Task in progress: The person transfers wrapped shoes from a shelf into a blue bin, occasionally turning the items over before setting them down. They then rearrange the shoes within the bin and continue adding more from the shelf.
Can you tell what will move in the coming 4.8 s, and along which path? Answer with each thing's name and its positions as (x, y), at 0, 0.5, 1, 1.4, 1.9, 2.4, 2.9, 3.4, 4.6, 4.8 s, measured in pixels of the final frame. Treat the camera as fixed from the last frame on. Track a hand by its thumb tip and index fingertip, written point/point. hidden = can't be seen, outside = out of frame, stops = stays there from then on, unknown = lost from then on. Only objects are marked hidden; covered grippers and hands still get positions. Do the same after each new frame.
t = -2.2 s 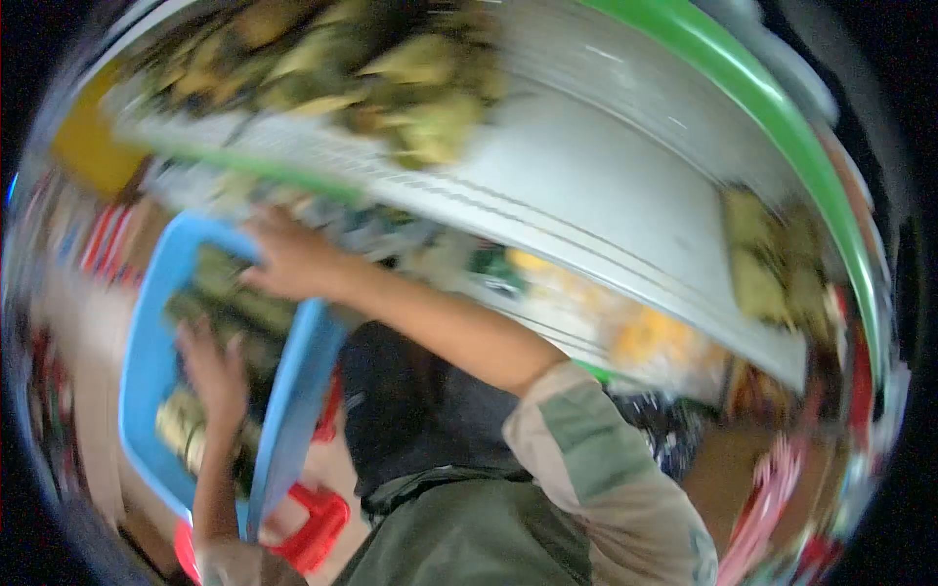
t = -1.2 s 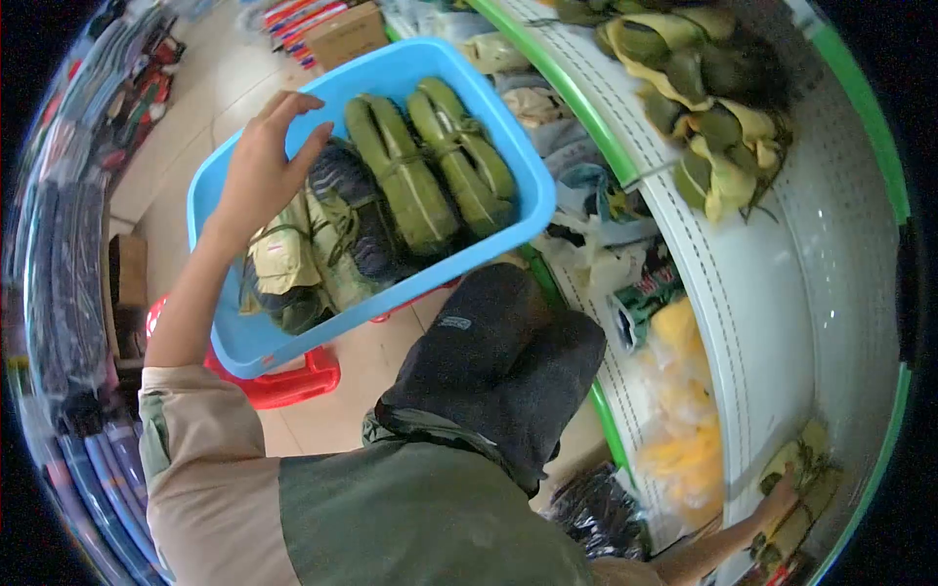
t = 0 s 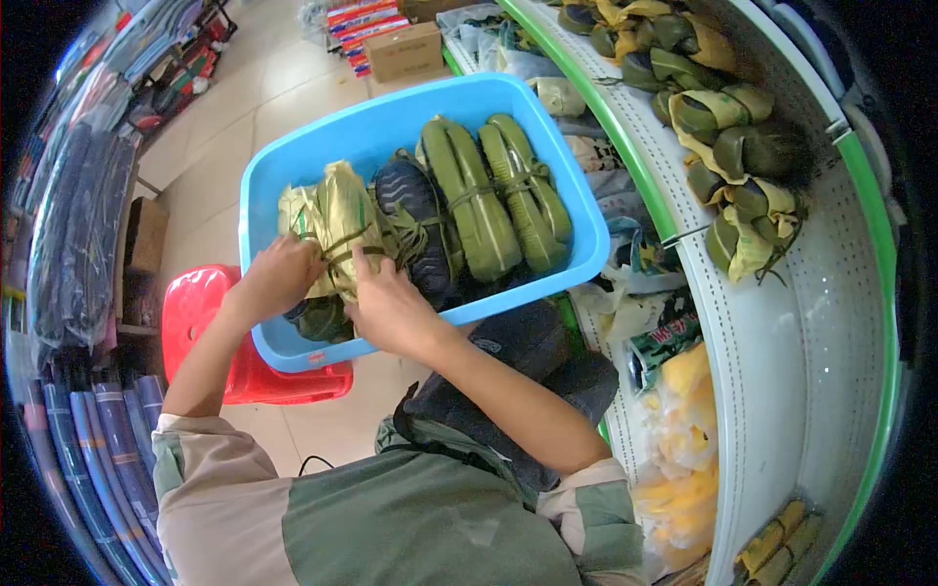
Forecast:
pale yellow paper-wrapped shoes: (349, 227) (365, 247) stops
cream paper-wrapped shoes with green print: (791, 549) (791, 549) (791, 549) (785, 560) (788, 557) (803, 508) (520, 251) (393, 184) (408, 176) (428, 204)
left hand: (315, 266)/(312, 260) (322, 227)/(321, 199) (516, 219)/(513, 180) (560, 237)/(565, 209) (527, 236)/(543, 205) (562, 399)/(590, 362) (545, 291)/(538, 256) (362, 220)/(377, 172) (466, 240)/(426, 194) (504, 299)/(490, 266)
right hand: (356, 309)/(365, 246) (550, 327)/(567, 291) (778, 541)/(779, 563) outside/(764, 585) (785, 584)/(778, 575) (774, 566)/(779, 545) (562, 423)/(597, 357) (727, 495)/(738, 478) (754, 555)/(759, 570) (749, 566)/(746, 571)

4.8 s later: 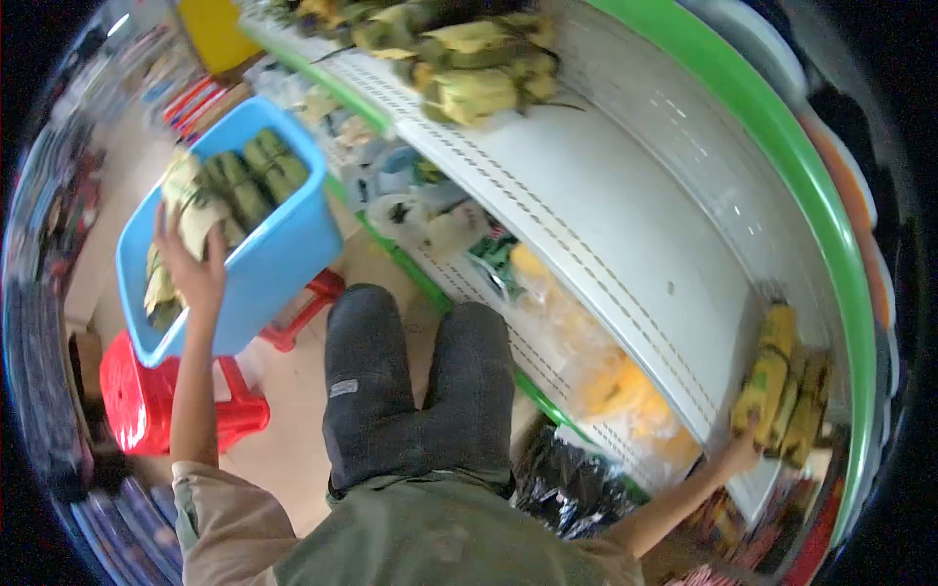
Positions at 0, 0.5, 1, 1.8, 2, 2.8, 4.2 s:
deep yellow paper-wrapped shoes with green print: (768, 374) (594, 251) (134, 269) (158, 251) stops
yellow paper-wrapped shoes with large green characters: (806, 407) (806, 407) (806, 407) (806, 407) (806, 407) (813, 420) (185, 176)
left hand: (211, 224)/(178, 202) (476, 356)/(429, 250) (134, 269)/(115, 253) (134, 219)/(118, 217) (128, 203)/(110, 196) (253, 234)/(253, 205) (168, 174)/(168, 168)
right hand: (755, 413)/(760, 421) (629, 367)/(637, 335) (438, 356)/(444, 307) (783, 432)/(796, 442) (793, 437)/(802, 468) (823, 444)/(820, 433) (574, 325)/(581, 302)

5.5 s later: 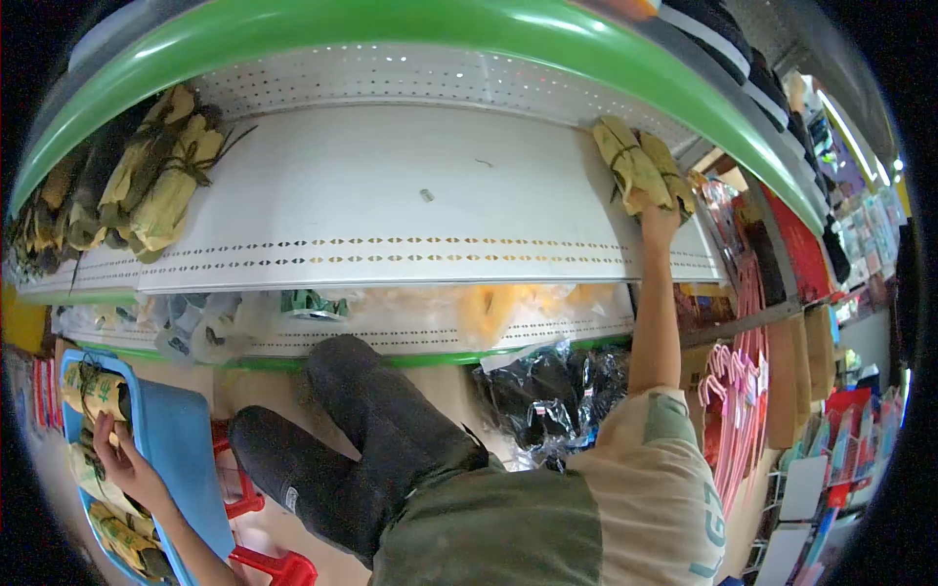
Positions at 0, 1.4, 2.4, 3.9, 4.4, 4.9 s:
light yellow paper-wrapped olive shoes: (627, 164) (96, 452) stops
yellow paper-wrapped shoes with small print: (667, 173) (667, 173) (661, 173) (94, 527) (117, 539) (123, 541)
left hand: (116, 430)/(106, 417) (77, 444)/(82, 460) (66, 477)/(62, 469) (140, 580)/(131, 582) outside (133, 563)/(117, 558)
right hand: (640, 186)/(661, 181) (398, 346)/(394, 341) (671, 187)/(683, 185) unknown

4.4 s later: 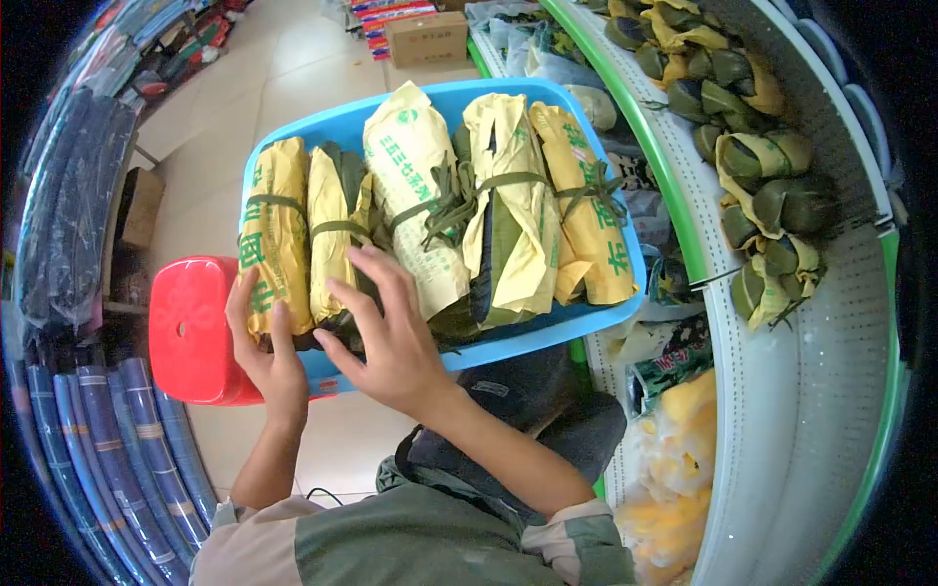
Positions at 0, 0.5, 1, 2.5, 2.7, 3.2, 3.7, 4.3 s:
yellow paper-wrapped shoes with large green characters: (582, 202) (582, 202) (582, 202) (583, 180) (643, 168) (799, 380) (788, 340) (788, 341)
left hand: (274, 306)/(252, 273) (361, 349)/(359, 327) (446, 330)/(444, 294) (445, 334)/(449, 309) (440, 333)/(445, 310) (442, 331)/(447, 309) (451, 333)/(459, 308) (443, 337)/(444, 309)
right hand: (328, 334)/(335, 277) (478, 353)/(515, 331) (605, 292)/(647, 249) (583, 213)/(642, 176) (643, 209)/(702, 185) (807, 401)/(797, 388) (794, 347)/(797, 348) (511, 307)/(580, 225)

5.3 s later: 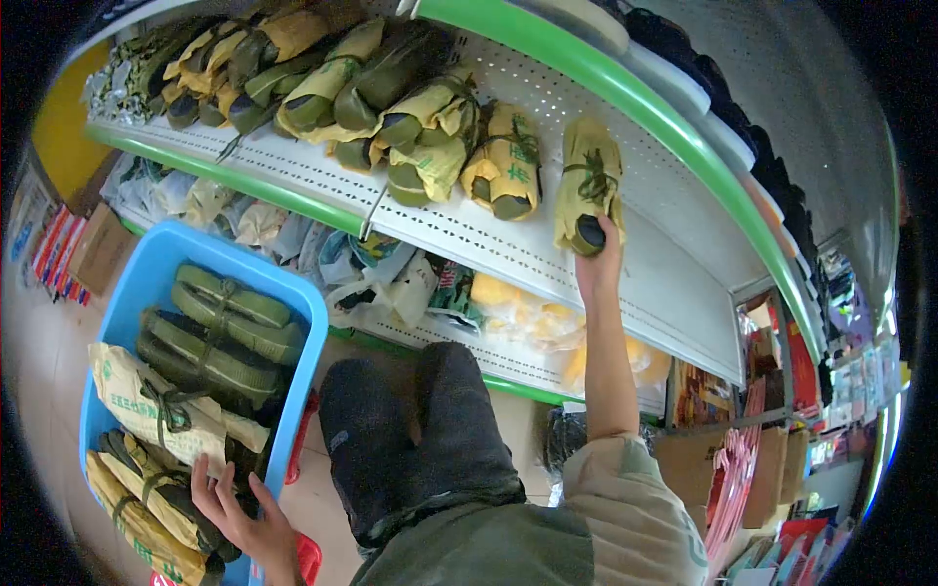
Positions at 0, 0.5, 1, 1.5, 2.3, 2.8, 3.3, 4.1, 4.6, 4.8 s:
light yellow paper-wrapped olive shoes: (589, 183) (553, 171) (541, 163) (543, 175) stops
yellow paper-wrapped shoes with small print: (164, 491) (164, 491) (164, 491) (153, 485) (340, 307) (611, 197) (591, 191) (583, 196) (578, 203) (578, 203)
left hand: (239, 481)/(222, 466) (244, 481)/(228, 468) (243, 483)/(212, 478) (199, 495)/(155, 499) (416, 425)/(368, 391) (619, 239)/(633, 214) (596, 237)/(603, 215) (597, 237)/(601, 217) (174, 515)/(129, 539) (195, 542)/(148, 558)
right hand: (604, 219)/(597, 204) (566, 192)/(560, 195) (547, 187)/(553, 188) (558, 258)/(569, 230) (577, 264)/(577, 244) (626, 286)/(632, 271) (625, 286)/(628, 274) stops

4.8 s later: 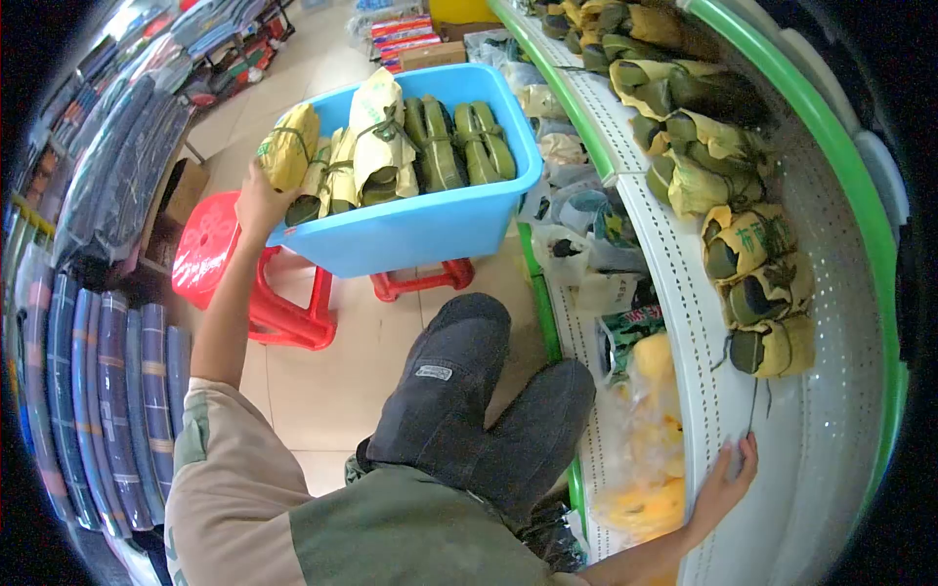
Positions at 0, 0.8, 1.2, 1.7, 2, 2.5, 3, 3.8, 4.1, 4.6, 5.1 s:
cream paper-wrapped shoes with green print: (383, 139) (383, 139) (383, 139) (383, 139) (383, 139) (380, 125) (353, 125) (755, 514) (777, 470) (773, 464) (780, 463)
deep yellow paper-wrapped shoes with green print: (287, 149) (655, 326) (774, 440) (779, 403) stops
left hand: (294, 187)/(261, 155) (532, 383)/(595, 344) (606, 498)/(645, 510) (472, 325)/(500, 299) (394, 182)/(386, 140) (395, 154)/(358, 126) (319, 145)/(334, 139) (594, 435)/(626, 402) (506, 343)/(524, 326) (449, 254)/(468, 241) (419, 211)/(426, 182)
right hand: (730, 451)/(744, 441) (704, 465)/(731, 391) (781, 454)/(776, 440) (795, 422)/(790, 420) (801, 450)/(803, 443) (790, 461)/(800, 453) (787, 508)/(796, 491) (757, 532)/(751, 514) (790, 478)/(779, 475) (791, 471)/(783, 469) (791, 484)/(807, 484)

